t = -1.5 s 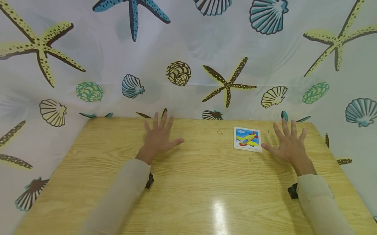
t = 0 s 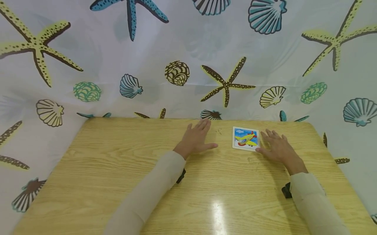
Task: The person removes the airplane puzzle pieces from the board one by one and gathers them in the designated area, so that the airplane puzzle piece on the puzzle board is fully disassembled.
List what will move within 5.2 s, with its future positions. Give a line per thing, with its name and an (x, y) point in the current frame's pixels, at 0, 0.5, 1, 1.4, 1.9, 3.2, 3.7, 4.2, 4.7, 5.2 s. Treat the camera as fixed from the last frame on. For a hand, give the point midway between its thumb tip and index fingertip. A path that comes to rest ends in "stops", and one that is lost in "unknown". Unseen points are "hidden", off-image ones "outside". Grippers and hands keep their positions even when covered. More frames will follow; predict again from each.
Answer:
airplane puzzle board: (246, 139) (246, 139) (246, 139) (246, 139) (246, 139) hidden (237, 144) (233, 147) (228, 151) (223, 155)
blue puzzle piece with white cloud: (239, 132) (239, 132) (239, 132) (239, 132) (239, 132) hidden (231, 137) (227, 140) (221, 143) (216, 147)
blue sky puzzle piece: (246, 133) (246, 133) (246, 133) (246, 133) (246, 133) hidden (238, 137) (234, 140) (228, 144) (223, 147)
puzzle piece with red airplane tail: (253, 133) (253, 133) (253, 133) (253, 133) (253, 133) hidden (245, 138) (241, 141) (236, 145) (232, 148)
left hand: (202, 131) (209, 133) (215, 135) (220, 139) unknown

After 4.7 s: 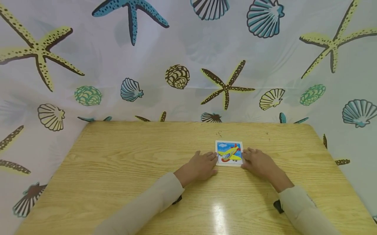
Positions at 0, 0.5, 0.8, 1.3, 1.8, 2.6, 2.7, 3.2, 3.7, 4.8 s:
airplane puzzle board: (229, 153) (224, 157) (221, 159) (217, 161) (214, 164) (209, 170) stops
blue puzzle piece with white cloud: (222, 146) (217, 149) (214, 151) (209, 154) (207, 155) (201, 161) stops
blue sky puzzle piece: (229, 146) (224, 149) (221, 151) (217, 154) (214, 155) (209, 161) stops
puzzle piece with red airplane tail: (237, 147) (232, 150) (229, 152) (225, 154) (222, 156) (217, 161) (218, 161) (217, 161) (217, 161) hidden
left hand: (205, 160) (201, 163) (198, 165) (195, 169) (193, 172) (188, 178) (188, 178) (194, 177) (197, 179) unknown
right hand: (227, 155) (222, 158) (220, 160) (216, 163) (214, 165) (210, 171) (210, 171) (210, 171) (210, 171) (199, 158)

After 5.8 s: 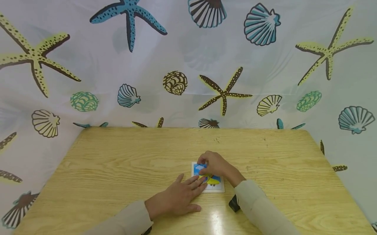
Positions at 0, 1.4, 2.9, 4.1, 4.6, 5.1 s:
blue puzzle piece with white cloud: (199, 168) (199, 167) (199, 167) (200, 169) (207, 167) (220, 165)
right hand: (188, 163) (187, 164) (187, 164) (188, 158) (194, 156) (208, 154)

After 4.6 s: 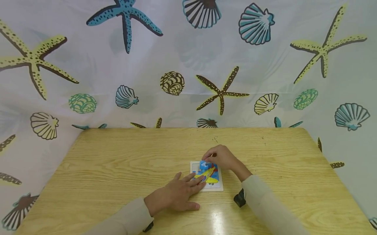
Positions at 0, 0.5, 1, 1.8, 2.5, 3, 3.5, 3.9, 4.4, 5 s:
blue puzzle piece with white cloud: (206, 166) (218, 164) (233, 167) (241, 168) stops
right hand: (193, 156) (206, 154) (220, 156) (226, 158) (227, 158) (218, 155) (204, 157) (196, 160) (193, 163) (192, 164)

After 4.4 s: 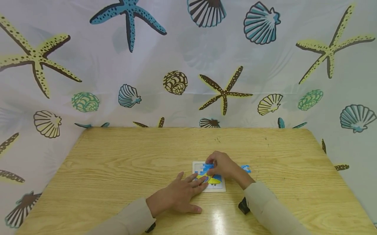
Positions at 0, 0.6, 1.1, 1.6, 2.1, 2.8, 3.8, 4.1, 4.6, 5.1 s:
blue sky puzzle piece: (207, 167) (208, 167) (208, 167) (207, 167) (206, 167) (211, 166) (238, 165) (246, 166) (254, 166) (258, 168)
right hand: (195, 163) (194, 164) (195, 164) (195, 163) (195, 158) (198, 156) (223, 154) (230, 155) (236, 156) (240, 159)

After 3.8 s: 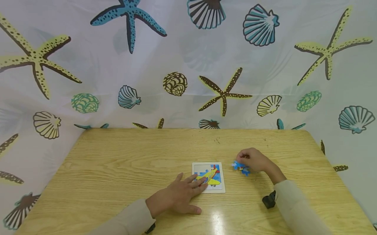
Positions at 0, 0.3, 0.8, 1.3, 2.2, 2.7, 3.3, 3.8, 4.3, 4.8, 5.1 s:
blue sky puzzle piece: (238, 166) (246, 167) (254, 168) (258, 169) stops
right hand: (223, 155) (229, 156) (236, 157) (239, 160) (239, 158) (228, 156) (216, 158) (206, 160) (202, 164) stops

